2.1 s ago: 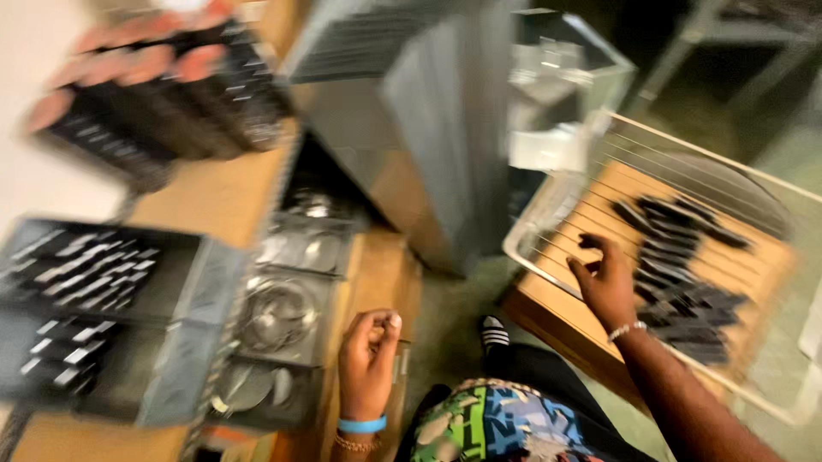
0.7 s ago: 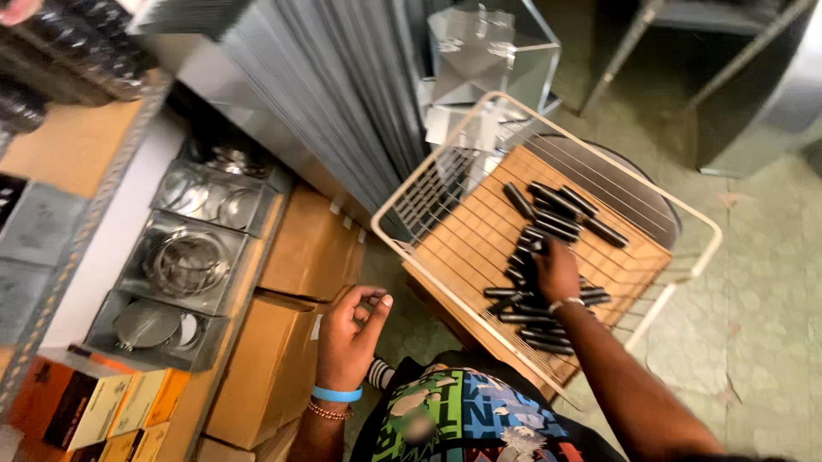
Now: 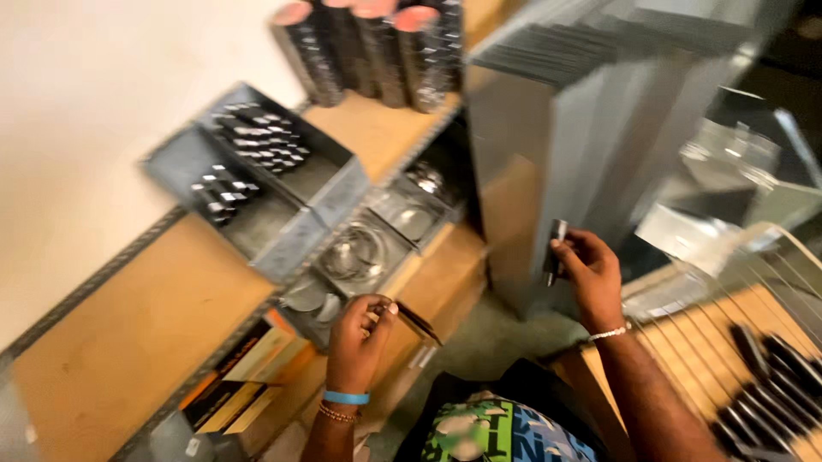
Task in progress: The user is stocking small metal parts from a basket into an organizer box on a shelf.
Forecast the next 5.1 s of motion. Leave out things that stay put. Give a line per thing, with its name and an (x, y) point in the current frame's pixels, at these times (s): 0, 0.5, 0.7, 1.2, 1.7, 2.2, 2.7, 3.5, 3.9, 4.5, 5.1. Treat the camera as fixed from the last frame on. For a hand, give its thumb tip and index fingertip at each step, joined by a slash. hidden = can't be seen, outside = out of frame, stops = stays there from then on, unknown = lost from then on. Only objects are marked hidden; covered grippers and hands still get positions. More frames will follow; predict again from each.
short black threaded pipe: (556, 250) (324, 120) (264, 111) (255, 109) hidden hidden hidden hidden hidden hidden hidden
short black threaded pipe: hidden hidden hidden hidden hidden hidden (673, 419) (714, 385) (577, 265) (311, 160) (308, 168)
left hand: (393, 310)/(392, 307) (319, 279)/(324, 285) (304, 288)/(306, 295) (297, 307)/(301, 312) (387, 303)/(388, 304) (506, 326)/(505, 324) (608, 429)/(598, 423) (497, 371)/(493, 366) (398, 342)/(400, 344) (314, 297)/(322, 303) (309, 309)/(313, 310)
right hand: (555, 244)/(557, 236) (318, 122)/(323, 117) (253, 113)/(263, 108) (253, 103)/(254, 94) (508, 220)/(507, 202) (730, 405)/(739, 400) (663, 426)/(664, 403) (725, 395)/(712, 387) (579, 272)/(570, 262) (308, 169)/(325, 158) (289, 146)/(298, 159)

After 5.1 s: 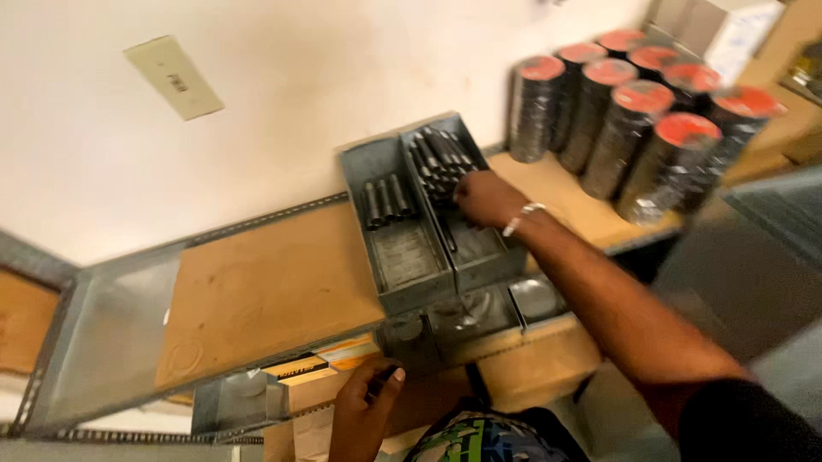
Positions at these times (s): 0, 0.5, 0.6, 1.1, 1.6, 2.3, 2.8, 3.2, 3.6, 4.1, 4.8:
short black threaded pipe: (448, 235) (448, 235) (448, 235) (448, 235) (448, 235) (448, 235) (448, 235) (448, 235) (448, 235) (476, 220) hidden
short black threaded pipe: hidden hidden hidden hidden outside (648, 449) (436, 210) (410, 184) stops
left hand: (399, 373)/(402, 371) (483, 436)/(484, 436) outside outside outside outside (386, 418)/(390, 424) (374, 377)/(377, 380) (398, 333)/(401, 334) (439, 357)/(435, 350) (442, 388)/(415, 326)
right hand: (460, 198)/(460, 213) outside outside outside outside outside/(649, 450) (437, 238)/(449, 220) (402, 169)/(411, 176) (476, 175)/(474, 174) (465, 193)/(467, 198) (485, 207)/(484, 207)

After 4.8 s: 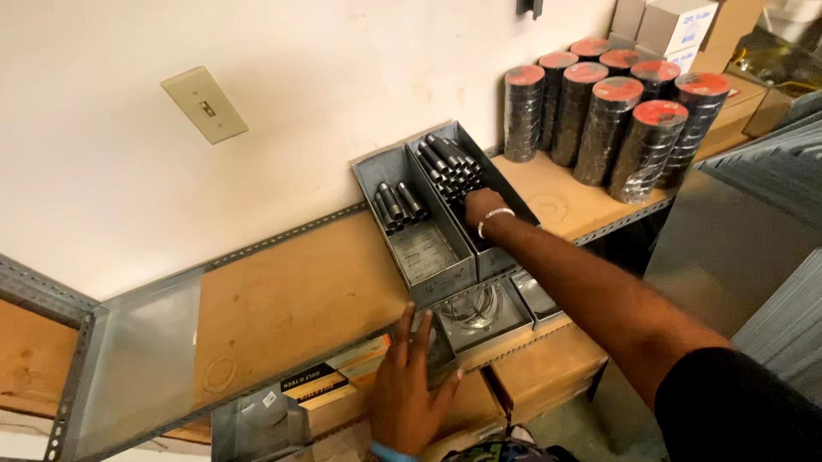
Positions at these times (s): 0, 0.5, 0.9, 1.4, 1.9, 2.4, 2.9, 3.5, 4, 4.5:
left hand: (459, 369)/(428, 313) (458, 352)/(424, 311) (453, 352)/(423, 314) (453, 356)/(426, 321) (451, 354)/(430, 322) (451, 349)/(427, 319) (442, 316)/(399, 284) (641, 460)/(615, 402) outside/(662, 448) (591, 460)/(566, 419)
right hand: (477, 211)/(476, 212) (479, 210)/(479, 212) (479, 207)/(479, 206) (473, 210)/(473, 216) (457, 221)/(457, 223) (503, 215)/(496, 196) outside outside outside outside

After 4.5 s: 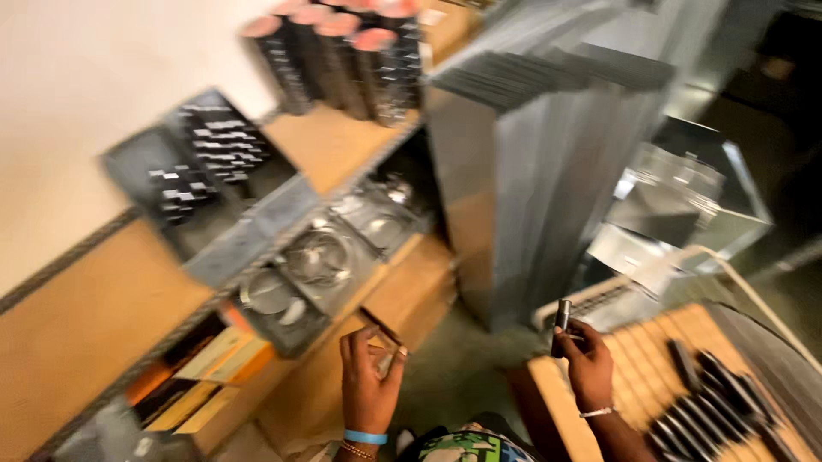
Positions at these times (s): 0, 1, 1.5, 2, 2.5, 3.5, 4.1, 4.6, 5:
short black threaded pipe: (560, 327) (268, 190) (266, 195) (262, 181) hidden hidden hidden hidden hidden
short black threaded pipe: hidden hidden hidden hidden hidden hidden (674, 400) (613, 364) (427, 281)
left hand: (403, 352)/(379, 330) (269, 329)/(257, 330) (273, 350)/(256, 350) (289, 377)/(277, 372) (329, 406)/(323, 401) (544, 424)/(537, 411) (512, 423)/(503, 414) (432, 389)/(427, 385) (323, 376)/(323, 368)
right hand: (558, 332)/(562, 323) (271, 181)/(275, 183) (266, 191)/(267, 190) (269, 185)/(257, 188) (277, 124)/(271, 83) (668, 436)/(692, 421) (644, 424)/(671, 408) (599, 356)/(610, 348) (421, 276)/(419, 270)

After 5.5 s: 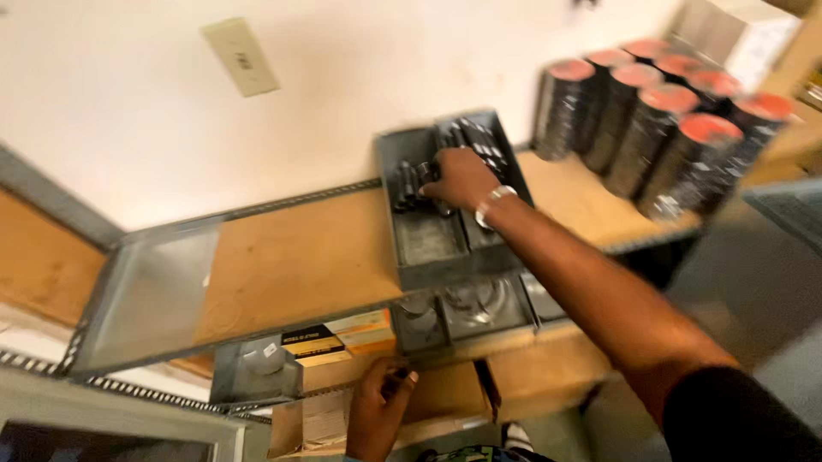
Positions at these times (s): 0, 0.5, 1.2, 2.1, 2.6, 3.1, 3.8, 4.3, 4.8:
short black threaded pipe: (434, 184) (413, 182) hidden hidden hidden hidden hidden hidden hidden
short black threaded pipe: outside outside outside outside outside (705, 412) (410, 171) (421, 167) hidden
left hand: (413, 374)/(410, 367) (395, 369)/(391, 368) (471, 399)/(475, 384) outside outside/(495, 441) (428, 386)/(422, 365) (369, 341)/(359, 335) (364, 349)/(356, 345) (465, 392)/(468, 377)
right hand: (423, 193)/(445, 178) (407, 163)/(409, 167) (684, 376)/(721, 355) outside outside (699, 420)/(711, 421) (409, 172)/(424, 165) (418, 153)/(417, 136) (695, 441)/(704, 421)

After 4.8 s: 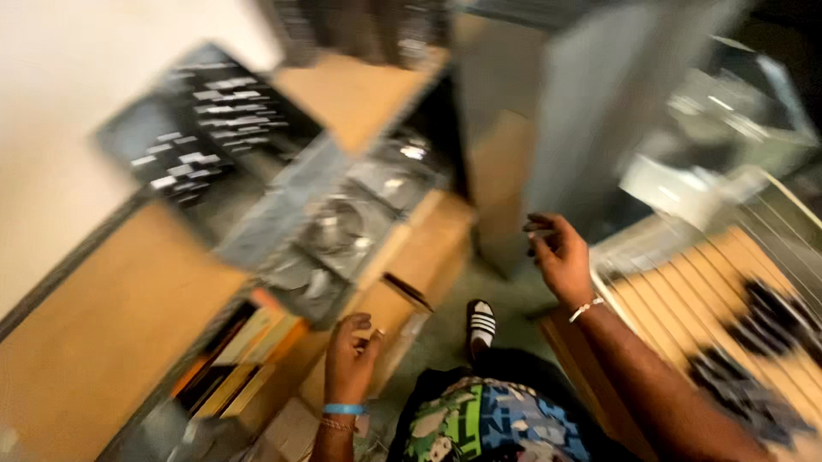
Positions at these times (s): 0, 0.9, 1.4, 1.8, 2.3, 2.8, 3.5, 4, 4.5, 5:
short black threaded pipe: hidden (696, 355) (691, 315) (570, 230) (266, 164) (181, 180) hidden hidden hidden hidden
short black threaded pipe: hidden hidden hidden hidden hidden hidden hidden hidden (690, 352) (683, 286)
left hand: (377, 332)/(371, 320) (578, 367)/(557, 350) (505, 353)/(488, 343) (387, 346)/(380, 336) (301, 347)/(296, 343) (273, 358)/(270, 360) (357, 326)/(353, 320) (475, 308)/(469, 301) (565, 362)/(554, 352) (500, 348)/(493, 344)
right hand: (532, 236)/(530, 218) (687, 360)/(700, 346) (692, 309)/(695, 300) (574, 226)/(581, 234) (256, 168)/(300, 156) (164, 166)/(172, 165) (505, 180)/(501, 166) (716, 353)/(719, 339) (682, 359)/(689, 350) (702, 279)/(698, 281)

